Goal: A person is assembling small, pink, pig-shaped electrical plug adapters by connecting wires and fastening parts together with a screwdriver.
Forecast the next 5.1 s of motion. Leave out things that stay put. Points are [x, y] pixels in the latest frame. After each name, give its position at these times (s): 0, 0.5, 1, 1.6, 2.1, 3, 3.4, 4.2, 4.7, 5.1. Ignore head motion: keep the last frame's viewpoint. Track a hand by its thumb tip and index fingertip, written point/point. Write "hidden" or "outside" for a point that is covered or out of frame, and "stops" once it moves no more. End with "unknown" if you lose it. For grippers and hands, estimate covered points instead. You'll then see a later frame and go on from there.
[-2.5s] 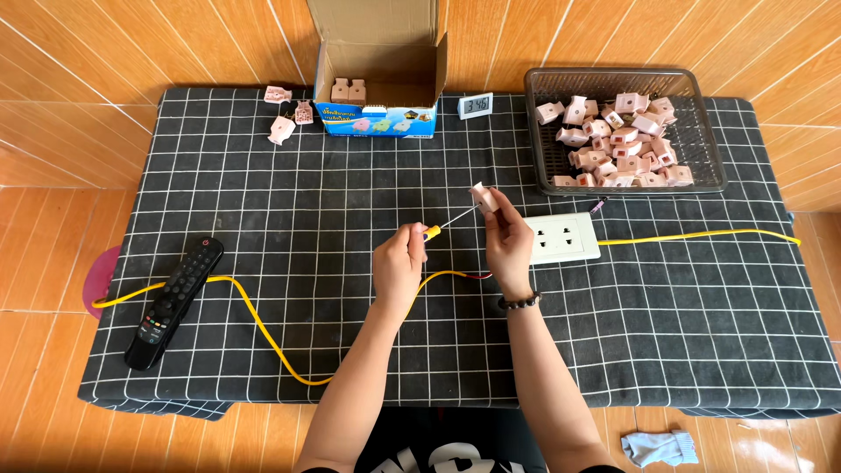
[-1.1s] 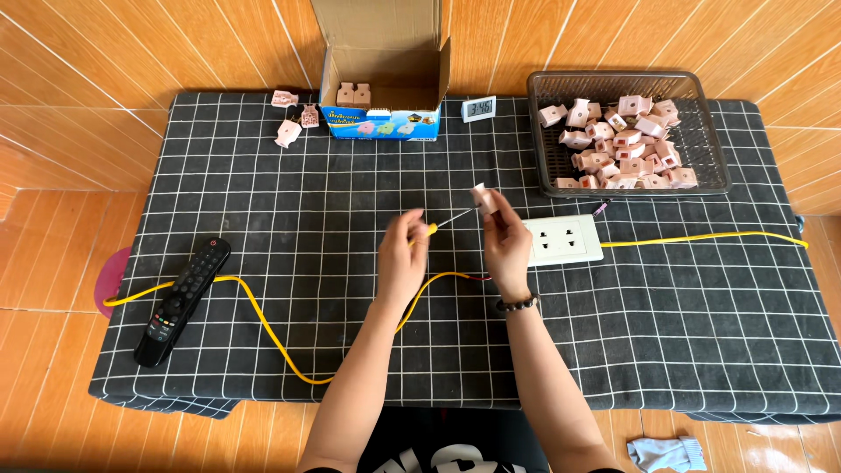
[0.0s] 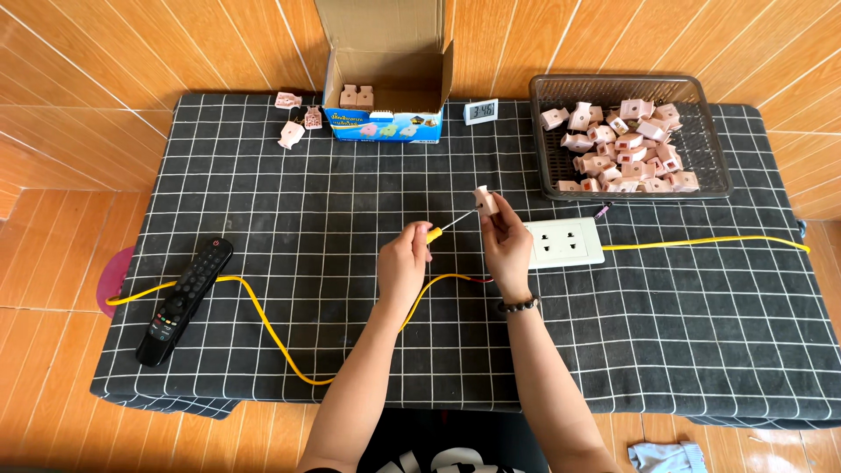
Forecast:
yellow-handled screwdriver: [436, 233] [435, 231] [435, 232] [421, 232] [401, 235] [392, 253] stops
pink plug body: [486, 201] [485, 204] [486, 203] [474, 207] [468, 214] [481, 209] [483, 211] [469, 220] [487, 214] [484, 213]
left hand: [423, 228]/[431, 226] [427, 228]/[428, 218] [436, 236]/[438, 216] [410, 223]/[410, 218] [385, 224]/[382, 229] [485, 294]/[489, 295] [499, 303]/[497, 286] [470, 235]/[467, 201] [457, 262]/[459, 234] [454, 235]/[454, 224]
right hand: [485, 218]/[496, 195] [484, 218]/[494, 198] [486, 218]/[495, 199] [477, 221]/[484, 200] [469, 224]/[472, 206] [483, 218]/[487, 203] [485, 219]/[488, 203] [483, 215]/[471, 213] [499, 211]/[483, 203] [495, 215]/[484, 201]

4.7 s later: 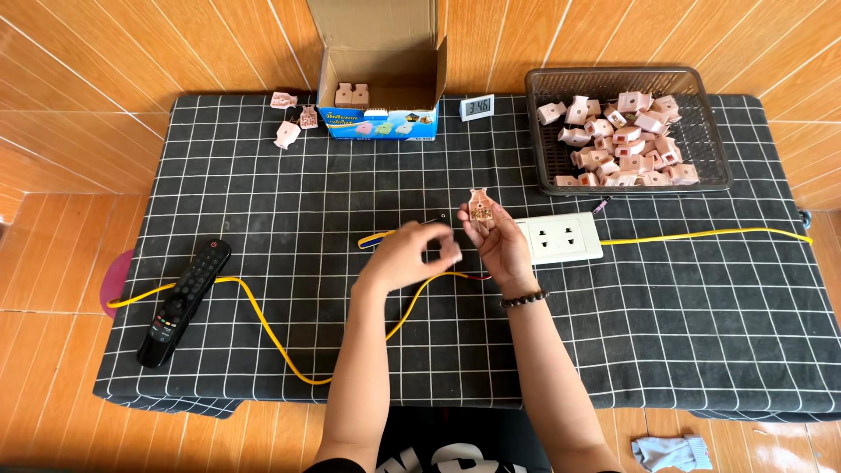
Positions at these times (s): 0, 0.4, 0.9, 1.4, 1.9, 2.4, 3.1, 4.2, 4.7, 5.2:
pink plug body: [481, 208] [479, 207] [462, 210] [470, 216] [496, 207] [480, 214] [463, 222] [468, 232] stops
left hand: [450, 256]/[452, 228] [448, 229]/[447, 218] [451, 225]/[443, 209] [460, 240]/[451, 215] [426, 227]/[429, 219] [428, 233]/[432, 230] [441, 217]/[443, 204] [441, 225]/[451, 220] [441, 225]/[451, 222] [433, 228]/[441, 221]
right hand: [494, 205]/[477, 197] [489, 208]/[478, 195] [471, 218]/[464, 207] [466, 221]/[465, 211] [486, 210]/[495, 206] [479, 214]/[482, 201] [465, 220]/[465, 205] [464, 225]/[455, 215] [456, 234]/[456, 213] [457, 227]/[455, 216]

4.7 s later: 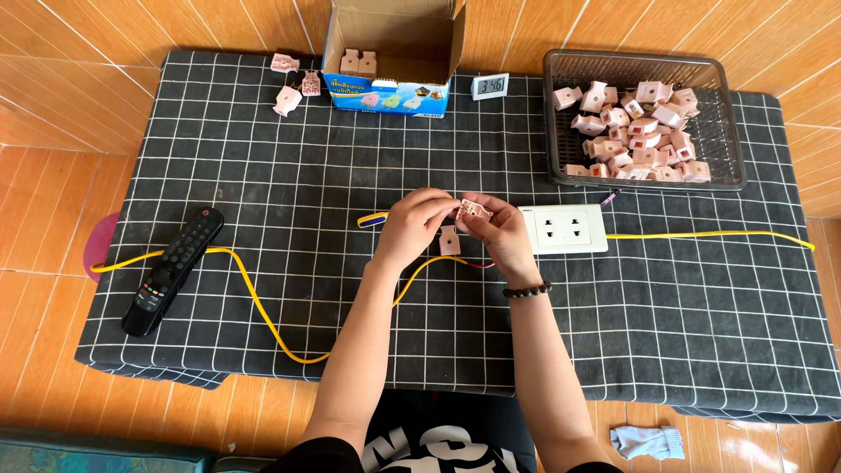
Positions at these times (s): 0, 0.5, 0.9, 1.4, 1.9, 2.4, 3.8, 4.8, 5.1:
yellow-handled screwdriver: [378, 218] [378, 218] [385, 233] [437, 274] [456, 268] [443, 264] [448, 251] [417, 246] [365, 239]
left hand: [449, 206]/[460, 203] [440, 209]/[449, 202] [369, 238]/[378, 220] [417, 269]/[423, 245] [430, 268]/[435, 247] [423, 262]/[424, 243] [431, 251]/[438, 215] [405, 237]/[403, 238] [362, 245]/[354, 239]

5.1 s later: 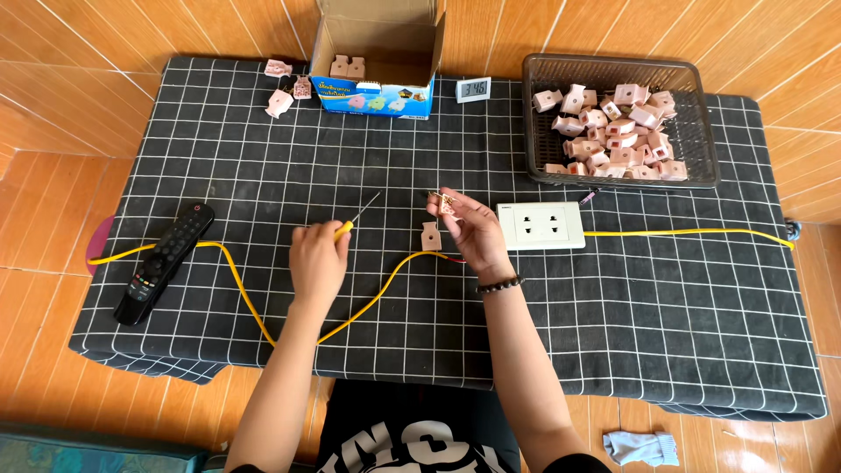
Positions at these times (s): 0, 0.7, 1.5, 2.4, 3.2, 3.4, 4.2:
yellow-handled screwdriver: [348, 226] [350, 224] [350, 224] [350, 224] [350, 224] [349, 228] [407, 240]
pink plug body: [447, 208] [469, 196] [461, 196] [459, 197] [458, 201] stops
brass plug prong: hidden hidden [410, 176] [440, 191] [439, 201] [437, 202] hidden
brass plug prong: hidden [457, 184] [450, 185] [445, 186] [442, 192] [440, 192] hidden
left hand: [346, 234]/[340, 228] [426, 204]/[431, 199] [414, 176]/[414, 172] [437, 192]/[439, 188] [350, 238]/[341, 210] [341, 246]/[344, 230] [405, 253]/[402, 240]
right hand: [453, 204]/[442, 189] [478, 192]/[468, 179] [468, 194]/[459, 179] [457, 203]/[455, 181] [450, 204]/[451, 181] [449, 207]/[448, 183] [446, 211]/[445, 186]

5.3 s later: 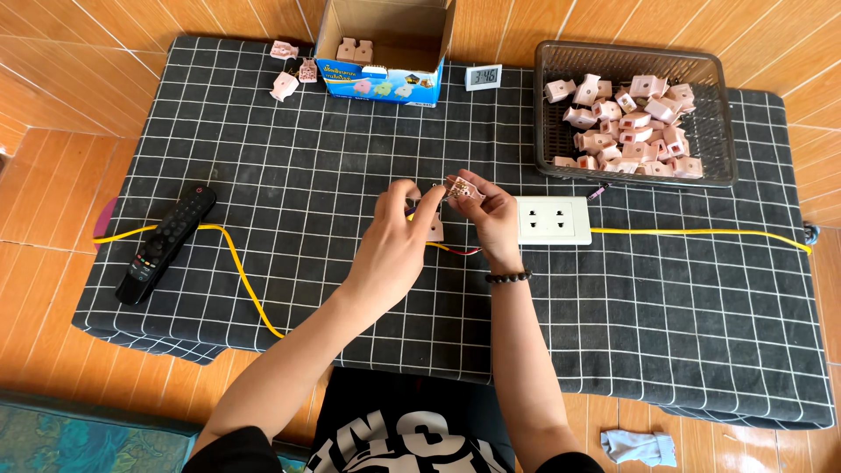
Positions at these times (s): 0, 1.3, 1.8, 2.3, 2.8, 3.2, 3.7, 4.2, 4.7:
yellow-handled screwdriver: [413, 215] [435, 203] [383, 207] [347, 209] stops
pink plug body: [464, 191] [466, 193] [461, 195] [464, 189] [481, 180] [487, 179] [480, 180] [459, 202] [451, 205]
yellow cable with stripped wire ends: [261, 313] [261, 313] [261, 313] [261, 313] [261, 312] [255, 319] [270, 289] [266, 289] [260, 293]
left hand: [428, 221]/[433, 196] [438, 207]/[429, 173] [435, 220]/[440, 178] [343, 219]/[339, 199] [449, 252]/[452, 246] [428, 231]/[436, 224] [455, 191]/[461, 177] [452, 193]/[454, 186] [449, 195]/[448, 190]
right hand: [457, 196]/[460, 171] [457, 200]/[462, 174] [453, 203]/[457, 178] [461, 196]/[466, 172] [481, 188]/[482, 172] [486, 183]/[488, 169] [476, 185]/[483, 174] [464, 190]/[463, 186] [473, 185]/[471, 184]

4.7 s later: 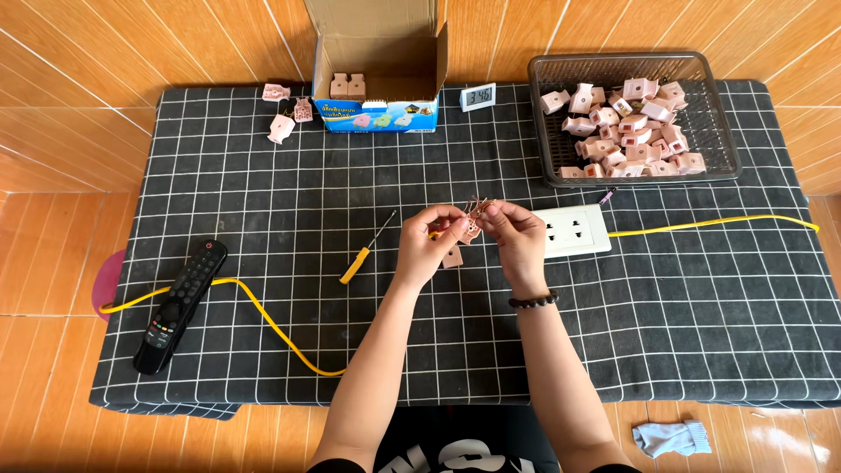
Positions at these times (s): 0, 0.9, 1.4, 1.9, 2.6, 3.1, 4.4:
left hand: [470, 221]/[468, 216] [468, 228]/[464, 227] [463, 228]/[460, 228] [472, 230]/[447, 227] [470, 229]/[441, 235] [467, 224]/[443, 235] [464, 225]/[448, 229]
right hand: [490, 206]/[486, 205] [488, 213]/[487, 210] [485, 217]/[490, 213] [490, 221]/[492, 218] [483, 227]/[484, 220] stops

